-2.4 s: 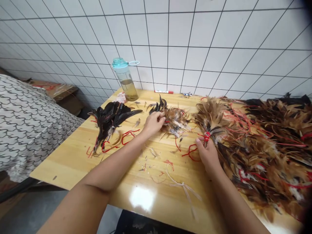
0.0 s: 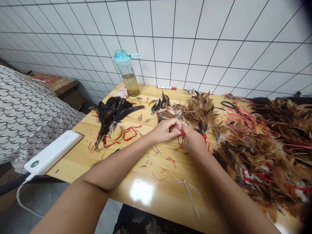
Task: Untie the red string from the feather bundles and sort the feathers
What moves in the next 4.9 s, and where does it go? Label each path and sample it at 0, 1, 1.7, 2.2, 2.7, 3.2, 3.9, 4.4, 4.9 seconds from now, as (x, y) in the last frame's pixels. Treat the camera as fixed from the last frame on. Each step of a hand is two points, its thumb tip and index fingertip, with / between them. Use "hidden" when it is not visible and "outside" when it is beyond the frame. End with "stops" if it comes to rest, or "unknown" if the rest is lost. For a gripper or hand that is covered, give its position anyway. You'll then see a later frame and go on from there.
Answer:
left hand: (180, 132)/(180, 130) (182, 133)/(179, 130) (182, 134)/(179, 129) (183, 130)/(177, 129) (180, 124)/(173, 125) (177, 130)/(180, 129) (179, 134)/(177, 130) (178, 134)/(179, 133) (176, 131)/(172, 128)
right hand: (184, 134)/(181, 134) (184, 134)/(181, 133) (186, 134)/(183, 134) (185, 135)/(182, 135) (186, 135)/(183, 134) (185, 134)/(182, 133) (185, 134)/(182, 135) (181, 134)/(178, 138) (194, 128)/(189, 131)

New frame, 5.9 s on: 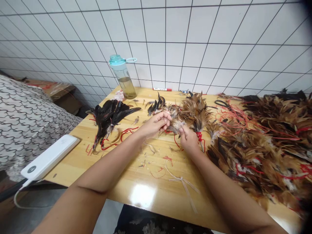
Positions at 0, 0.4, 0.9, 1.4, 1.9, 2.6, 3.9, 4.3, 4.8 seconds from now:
large brown feather bundle tied with red string: (196, 111) (196, 111) (197, 109) (196, 110) (196, 110) (197, 112) (249, 116) (258, 117) (261, 116)
small tuft of brown and white feathers: (176, 125) (173, 129) (167, 114) hidden hidden hidden hidden hidden hidden
short red string: (176, 140) (176, 140) (176, 140) (176, 140) (176, 140) hidden (177, 129) (181, 136) (176, 135)
left hand: (172, 120)/(171, 121) (177, 134)/(170, 136) (160, 112)/(157, 114) (173, 132)/(182, 124) (172, 123)/(175, 118) (196, 136)/(190, 139) (174, 104)/(175, 107) (185, 131)/(188, 130) (172, 134)/(175, 137)
right hand: (180, 130)/(180, 135) (175, 135)/(174, 137) (195, 124)/(200, 117) (193, 126)/(205, 116) (197, 123)/(204, 117) (195, 121)/(199, 120) (210, 123)/(206, 127) (225, 120)/(218, 124) (230, 118)/(220, 124)

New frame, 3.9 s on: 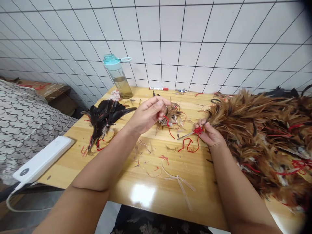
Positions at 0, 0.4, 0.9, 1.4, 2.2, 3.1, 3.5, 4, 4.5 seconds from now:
large brown feather bundle tied with red string: (241, 114) (250, 115) (251, 113) (253, 114) (250, 113) (246, 112) (239, 94) (247, 105) (261, 106)
long red string: (190, 145) (190, 145) (190, 145) (190, 145) (187, 157) stops
short red string: (169, 127) (175, 135) (172, 134) (167, 125) hidden hidden hidden hidden hidden
left hand: (167, 103)/(169, 106) (179, 130)/(183, 129) (168, 133)/(171, 136) (172, 114)/(169, 116) (184, 163)/(193, 163) (186, 136)/(184, 139) (194, 137)/(193, 129) (189, 135)/(188, 133) (179, 124)/(176, 127)
right hand: (205, 122)/(201, 126) (219, 119)/(213, 122) (224, 116)/(215, 122) (225, 115)/(216, 121) (220, 115)/(211, 123) (206, 113)/(203, 120) (192, 118)/(190, 125) (207, 111)/(202, 118) (219, 104)/(216, 112)

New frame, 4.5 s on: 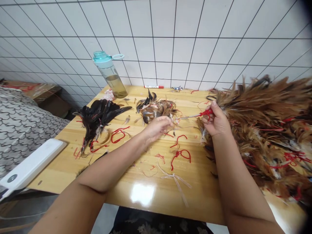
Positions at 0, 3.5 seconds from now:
large brown feather bundle tied with red string: (253, 101) (265, 114)
left hand: (174, 122)/(172, 125) (159, 109)/(155, 112)
right hand: (213, 100)/(210, 109) (212, 112)/(213, 122)

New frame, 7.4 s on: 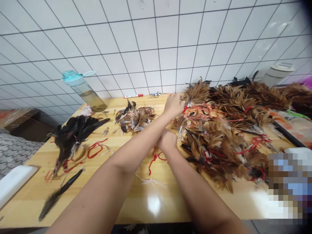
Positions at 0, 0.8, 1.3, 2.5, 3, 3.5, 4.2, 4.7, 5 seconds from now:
large brown feather bundle tied with red string: (197, 94) (191, 94) stops
left hand: (183, 102)/(183, 98) (142, 133)/(143, 134) (138, 129)/(141, 129) (131, 130)/(133, 130) (135, 128)/(138, 129) (138, 129)/(141, 127) (141, 129)/(145, 129) (134, 123)/(136, 123) (135, 125)/(138, 123)
right hand: (159, 136)/(159, 136) (164, 125)/(163, 125) (163, 127)/(162, 126) (155, 130)/(153, 130) (150, 132)/(149, 129) (148, 131)/(148, 134) (145, 131)/(145, 135) (145, 134)/(145, 128) (145, 134)/(144, 128)

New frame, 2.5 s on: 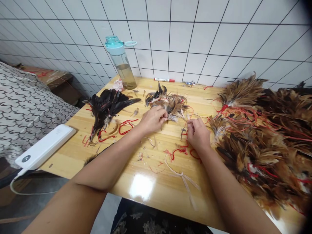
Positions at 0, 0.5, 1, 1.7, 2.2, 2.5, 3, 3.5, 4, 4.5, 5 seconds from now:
left hand: (164, 118)/(166, 119) (170, 117)/(171, 119) (176, 120)/(178, 119) (181, 121)/(182, 121) (170, 112)/(172, 112) (171, 114)/(173, 112) (168, 111)/(168, 112) (178, 122)/(177, 122) (179, 121)/(181, 119) (176, 114)/(172, 116) (179, 121)/(178, 121)
right hand: (190, 125)/(187, 124) (183, 125)/(182, 122) (183, 124)/(180, 126) (181, 123)/(179, 127) (180, 126)/(179, 120) (181, 127)/(179, 120) (185, 124)/(184, 119) (180, 124)/(177, 125) (180, 123)/(179, 127) (179, 123)/(178, 124) (177, 125)/(175, 127)

